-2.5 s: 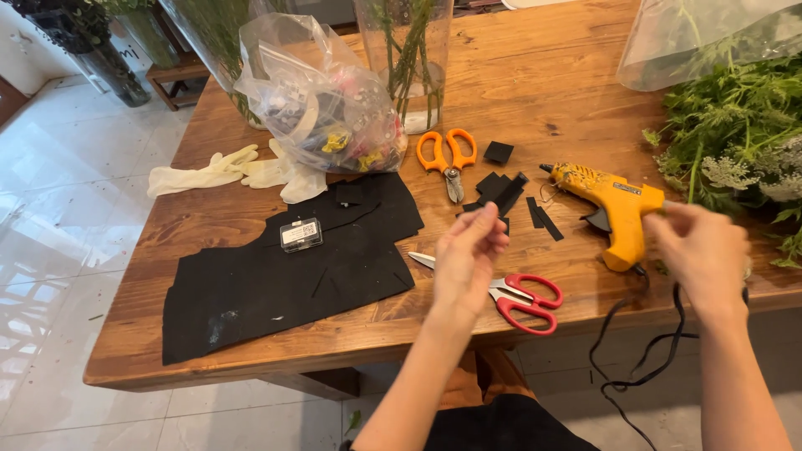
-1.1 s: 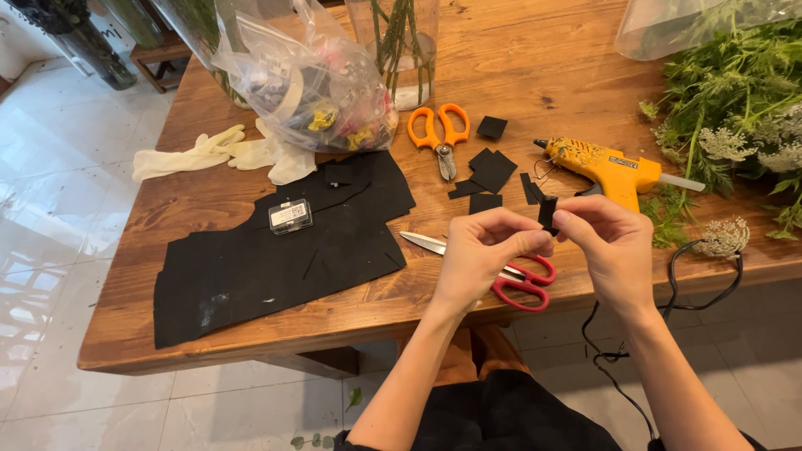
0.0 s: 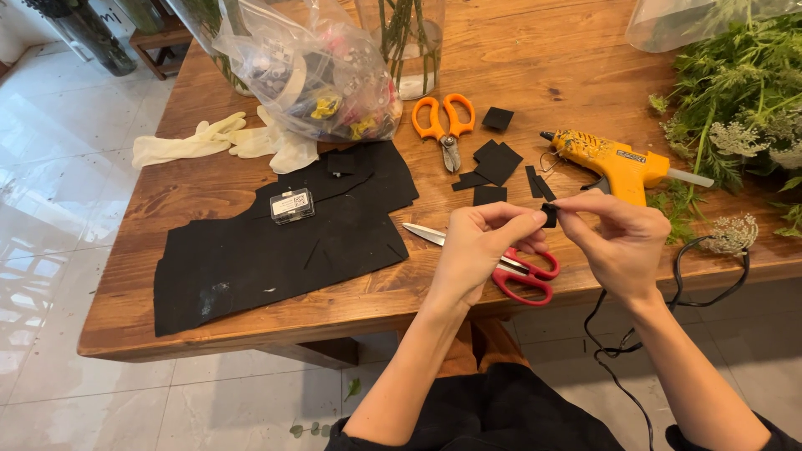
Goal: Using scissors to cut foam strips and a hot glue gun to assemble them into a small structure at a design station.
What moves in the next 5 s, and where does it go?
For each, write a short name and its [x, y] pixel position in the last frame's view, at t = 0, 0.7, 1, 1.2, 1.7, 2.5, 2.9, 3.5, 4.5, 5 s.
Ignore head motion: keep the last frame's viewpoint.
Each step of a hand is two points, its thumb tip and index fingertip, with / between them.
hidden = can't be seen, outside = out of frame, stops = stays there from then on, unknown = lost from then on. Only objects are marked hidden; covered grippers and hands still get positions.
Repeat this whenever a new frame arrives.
left hand: [544, 217]/[547, 223] [543, 221]/[545, 229] [538, 222]/[539, 229] [534, 223]/[538, 231] [535, 221]/[540, 225] [531, 221]/[532, 215] [525, 213]/[530, 210] [532, 217]/[533, 209] [545, 217]/[543, 209] [540, 210]/[542, 206]
right hand: [561, 208]/[559, 205] [560, 215]/[554, 212] [556, 219]/[550, 216] [551, 219]/[545, 216] [558, 221]/[552, 219] [563, 217]/[566, 190] [549, 236]/[548, 221] [547, 227]/[547, 232] [556, 222]/[550, 218] [572, 216]/[569, 215]

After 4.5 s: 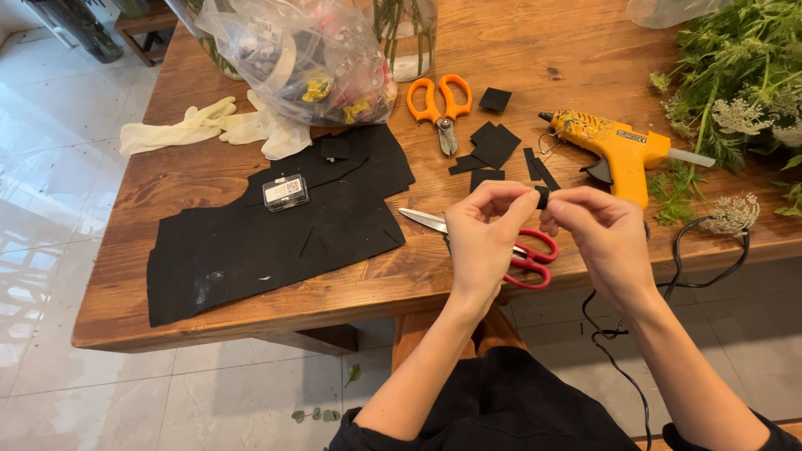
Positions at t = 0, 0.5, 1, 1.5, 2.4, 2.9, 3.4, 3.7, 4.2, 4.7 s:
black foam strip rolled into a ring: [541, 197] [558, 195] [558, 194] [558, 193] [541, 189] [555, 195] [570, 212] [568, 225] stops
left hand: [539, 198]/[537, 190] [534, 191]/[536, 187] [556, 202]/[556, 192] [546, 195]/[556, 188] [532, 194]/[536, 190] [532, 187]/[537, 191] [483, 150]/[483, 173] [581, 251]/[585, 205] [557, 225]/[565, 196] [556, 237]/[553, 191]
right hand: [551, 203]/[545, 200] [567, 198]/[564, 196] [563, 199]/[564, 197] [562, 197]/[557, 194] [567, 196]/[567, 197] [569, 200]/[563, 198] [578, 212]/[579, 234] [575, 224]/[567, 229] [572, 227]/[558, 235] [564, 231]/[555, 229]

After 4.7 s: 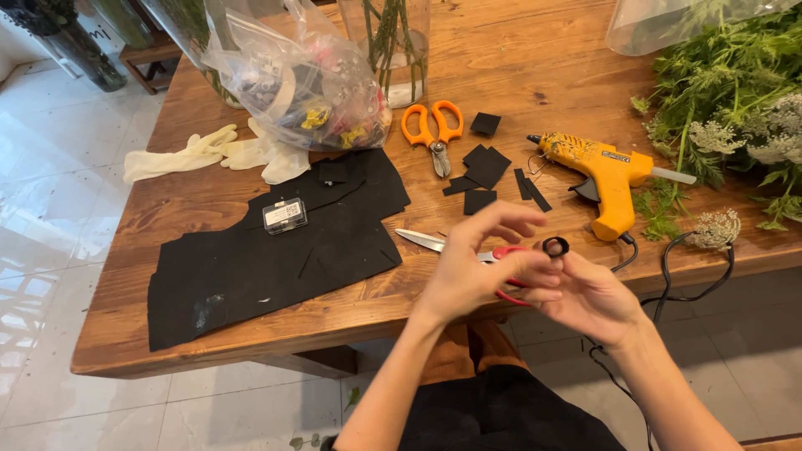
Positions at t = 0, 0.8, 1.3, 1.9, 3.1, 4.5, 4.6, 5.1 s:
black foam strip rolled into a ring: [555, 247] [490, 231] [424, 171] [413, 147] [473, 166] [473, 175] [469, 173] hidden
yellow hot glue gun: [603, 165] [603, 165] [601, 165] [640, 100] [610, 215] [614, 217] [612, 220] [645, 160]
left hand: [549, 260]/[543, 216] [483, 236]/[485, 235] [417, 177]/[420, 176] [406, 149]/[405, 156] [462, 168]/[464, 166] [459, 174]/[461, 176] [458, 173]/[458, 174] [471, 185]/[467, 193]
right hand: [557, 253]/[549, 251] [493, 245]/[481, 252] [591, 207]/[624, 213] [607, 181]/[598, 135] [580, 287]/[570, 253] [586, 283]/[578, 254] [584, 286]/[580, 259] [622, 190]/[607, 178]

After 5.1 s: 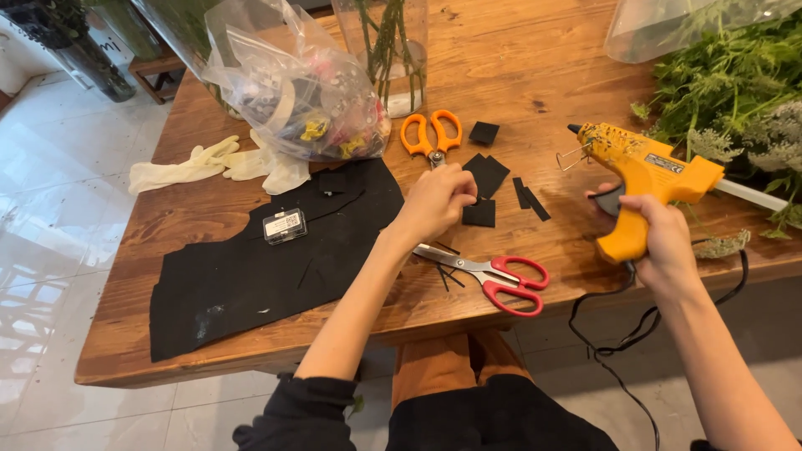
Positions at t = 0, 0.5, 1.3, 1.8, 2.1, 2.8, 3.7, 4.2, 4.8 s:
black foam strip rolled into a ring: hidden hidden hidden [479, 205] [479, 207] [508, 206] [503, 217] [565, 192] [489, 214]
yellow hot glue gun: [644, 170] [637, 176] [630, 181] [625, 180] stops
black foam square: [479, 213] [479, 213] [479, 213] [479, 213] [479, 213] [501, 207] [498, 212] [560, 189] [484, 211]
left hand: [470, 195]/[467, 203] [477, 200]/[474, 210] [465, 204]/[473, 214] [473, 197]/[474, 194] [450, 185]/[447, 170] [467, 200]/[470, 202] [497, 239]/[489, 212] [328, 168]/[332, 175] [489, 225]/[443, 186]
right hand: [622, 200]/[607, 188] [621, 204]/[609, 193] [616, 199]/[610, 199] [636, 203]/[639, 218] [521, 196]/[518, 196] [508, 207]/[511, 203] [511, 209]/[512, 213] [576, 187]/[571, 194] [496, 213]/[497, 216]

